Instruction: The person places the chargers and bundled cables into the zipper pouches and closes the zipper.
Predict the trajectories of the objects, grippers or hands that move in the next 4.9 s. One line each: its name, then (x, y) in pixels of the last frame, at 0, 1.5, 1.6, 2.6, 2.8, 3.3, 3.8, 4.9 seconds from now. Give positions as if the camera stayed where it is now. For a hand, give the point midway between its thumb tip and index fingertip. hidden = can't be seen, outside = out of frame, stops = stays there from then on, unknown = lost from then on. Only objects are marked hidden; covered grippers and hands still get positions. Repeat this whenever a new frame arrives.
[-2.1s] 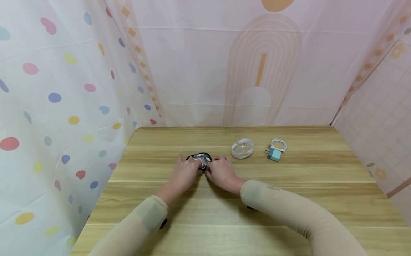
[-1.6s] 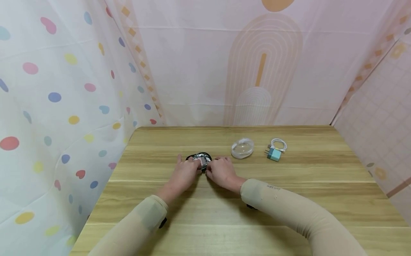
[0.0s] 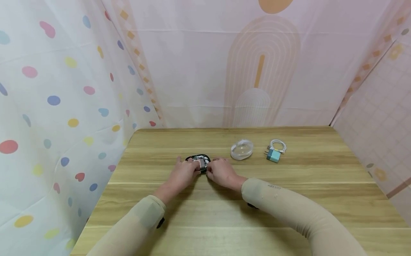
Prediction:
left hand: (189, 172) (196, 167) (198, 167) (196, 165) (197, 165) (196, 165) (194, 165) (197, 168)

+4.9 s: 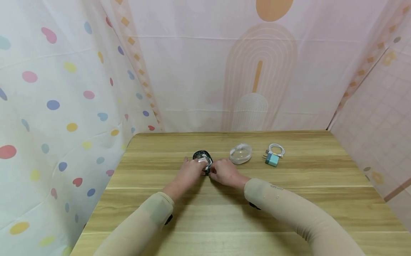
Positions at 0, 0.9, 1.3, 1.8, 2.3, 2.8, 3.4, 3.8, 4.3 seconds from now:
black zipper pouch with clear lid: (202, 161) (202, 162) (202, 163) (202, 162) (204, 162) (204, 162) (203, 157) (196, 150) hidden
left hand: (196, 172) (194, 172) (195, 173) (195, 173) (194, 171) (192, 170) (191, 163) (180, 153) unknown
right hand: (203, 174) (204, 173) (205, 171) (203, 172) (203, 172) (203, 171) (206, 174) (216, 176) unknown

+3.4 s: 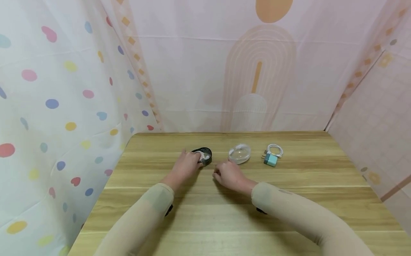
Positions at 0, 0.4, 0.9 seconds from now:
black zipper pouch with clear lid: (202, 156) (195, 150) hidden
left hand: (190, 162) (179, 153) unknown
right hand: (205, 173) (215, 176) unknown

